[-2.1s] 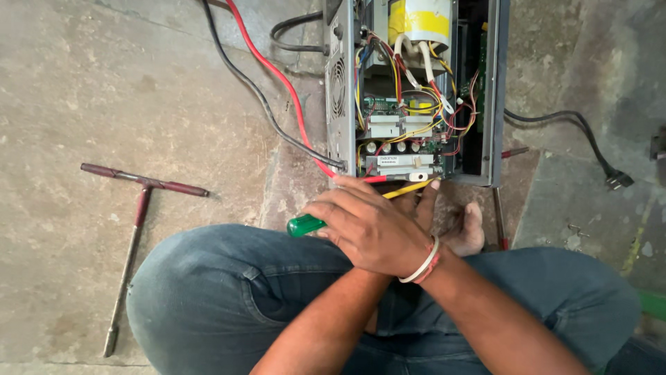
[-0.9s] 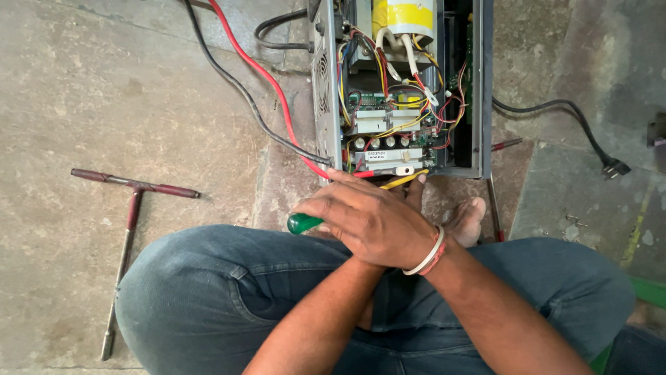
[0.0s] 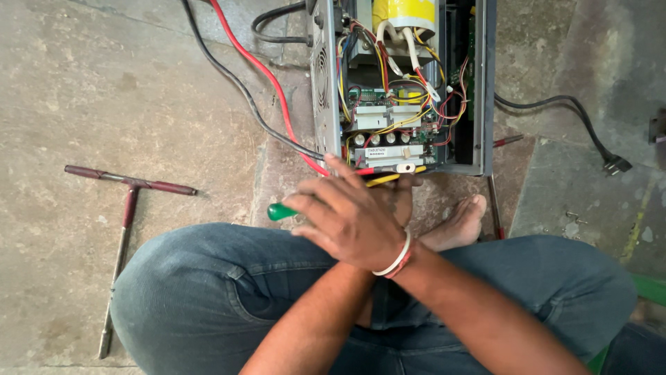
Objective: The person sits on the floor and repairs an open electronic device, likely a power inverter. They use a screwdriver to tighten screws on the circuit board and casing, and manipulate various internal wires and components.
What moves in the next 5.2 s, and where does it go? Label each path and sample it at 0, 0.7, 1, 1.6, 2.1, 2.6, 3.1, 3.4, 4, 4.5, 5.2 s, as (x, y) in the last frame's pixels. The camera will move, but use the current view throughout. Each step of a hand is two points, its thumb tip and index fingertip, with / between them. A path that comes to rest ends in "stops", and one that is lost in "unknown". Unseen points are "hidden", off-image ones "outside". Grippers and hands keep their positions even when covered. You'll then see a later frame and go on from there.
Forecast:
left hand: (415, 180)/(378, 179) (404, 174)/(408, 185) (407, 174)/(407, 182) (395, 172)/(402, 182) (392, 179)/(393, 191) (396, 177)/(401, 194) (401, 179)/(403, 191) (404, 177)/(411, 186) (407, 172)/(411, 179) (408, 172)/(413, 175) (429, 198)/(423, 177)
right hand: (299, 232)/(289, 201) (273, 226)/(269, 202) (269, 217)/(264, 201) (265, 219)/(268, 191) (262, 222)/(271, 192) (265, 219)/(275, 187) (268, 225)/(269, 197) (269, 227)/(273, 197) (260, 221)/(269, 205) (255, 228)/(267, 201) (263, 229)/(270, 216)

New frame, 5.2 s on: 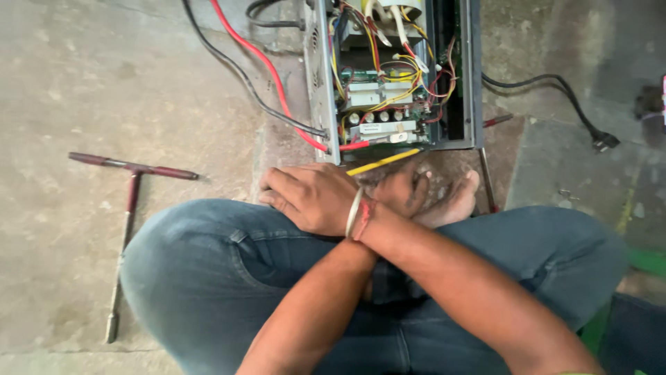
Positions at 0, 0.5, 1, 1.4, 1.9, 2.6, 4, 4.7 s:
green-handled screwdriver with yellow shaft: (347, 174) (600, 241) (656, 197) outside (665, 206) (545, 157) (639, 165) (623, 149)
left hand: (427, 180)/(421, 161) (422, 177)/(420, 164) (420, 172)/(425, 148) (416, 177)/(427, 149) (417, 173)/(423, 146) (414, 167)/(412, 141) (396, 190)/(399, 187) (446, 162)/(443, 153)
right hand: (266, 200)/(272, 189) outside outside outside outside outside/(585, 141) outside outside

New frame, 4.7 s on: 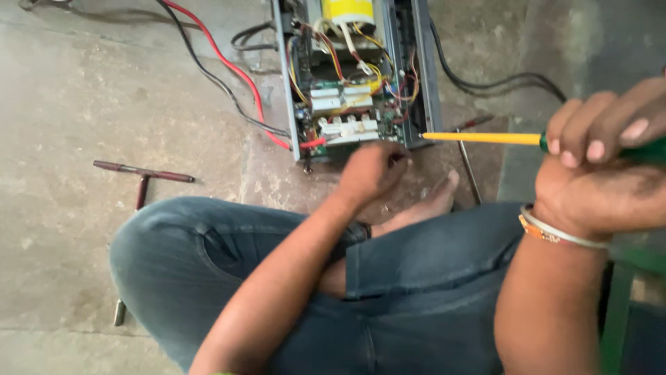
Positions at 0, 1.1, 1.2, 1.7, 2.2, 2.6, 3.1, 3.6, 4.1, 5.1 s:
green-handled screwdriver with yellow shaft: (541, 141) outside outside outside outside outside outside outside outside outside
left hand: (408, 168)/(408, 160) (273, 1)/outside outside outside (278, 9)/outside (279, 8)/outside stops
right hand: outside/(603, 131) outside outside outside outside outside outside outside stops

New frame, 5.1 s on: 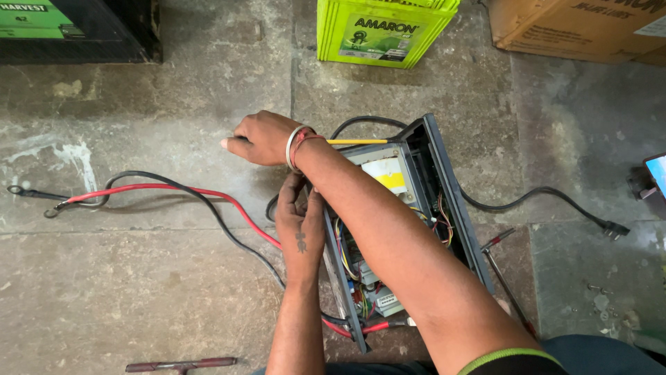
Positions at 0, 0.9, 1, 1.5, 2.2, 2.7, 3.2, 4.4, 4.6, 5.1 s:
green-handled screwdriver with yellow shaft: (321, 142) (315, 142) (311, 142) (311, 143) (304, 141) (299, 142) (290, 147) (285, 145) stops
left hand: (316, 188)/(303, 167) (313, 187)/(303, 171) (312, 188)/(306, 177) (302, 192)/(298, 175) (253, 173)/(219, 139) (239, 172)/(219, 140) (232, 154)/(224, 142) (225, 156)/(225, 137) (230, 146)/(229, 136) (226, 140)/(230, 137)
right hand: (225, 145)/(249, 149) (224, 145)/(246, 144) (224, 142)/(243, 140) (224, 145)/(245, 133) (224, 133)/(237, 118) (208, 131)/(229, 123) (330, 143)/(322, 131) (319, 148)/(322, 139) stops

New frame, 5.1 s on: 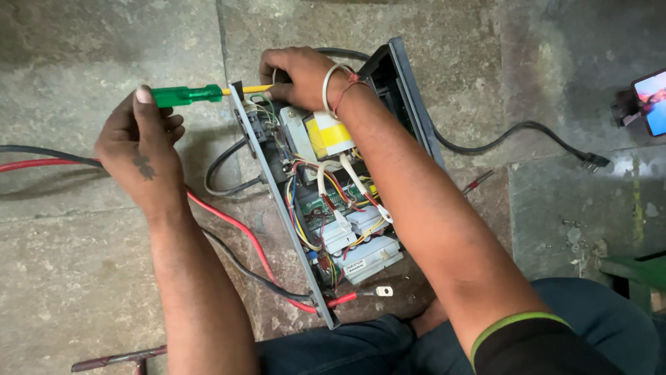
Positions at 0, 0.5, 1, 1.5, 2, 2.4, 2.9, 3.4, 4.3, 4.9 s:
green-handled screwdriver with yellow shaft: (224, 92) (225, 93) (226, 93) (221, 90) (222, 88) (221, 90) (206, 79) (223, 67) (239, 77) (240, 76)
left hand: (140, 95)/(150, 91) (150, 93)/(149, 85) (149, 99)/(141, 77) (144, 94)/(145, 87) (141, 93)/(142, 93) (137, 93)/(137, 92) (105, 82)/(102, 76) (127, 79)/(128, 73) (147, 91)/(155, 89) (152, 93)/(154, 90)
right hand: (272, 93)/(272, 80) (264, 86)/(269, 85) (264, 82)/(270, 81) (269, 93)/(269, 82) (268, 93)/(271, 77) (271, 94)/(271, 81) (312, 82)/(296, 69) (323, 64)/(311, 52) (336, 64)/(323, 53) (336, 61)/(322, 54)

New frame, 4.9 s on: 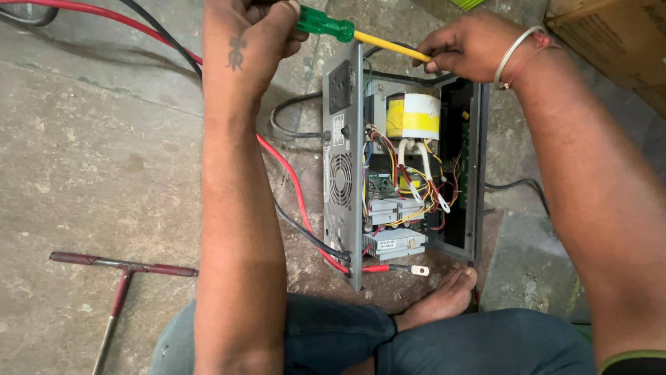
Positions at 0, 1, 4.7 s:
left hand: (289, 4)/(288, 2) (285, 0)/(275, 37) unknown
right hand: (432, 66)/(420, 54) (422, 68)/(419, 52) (479, 63)/(485, 65)

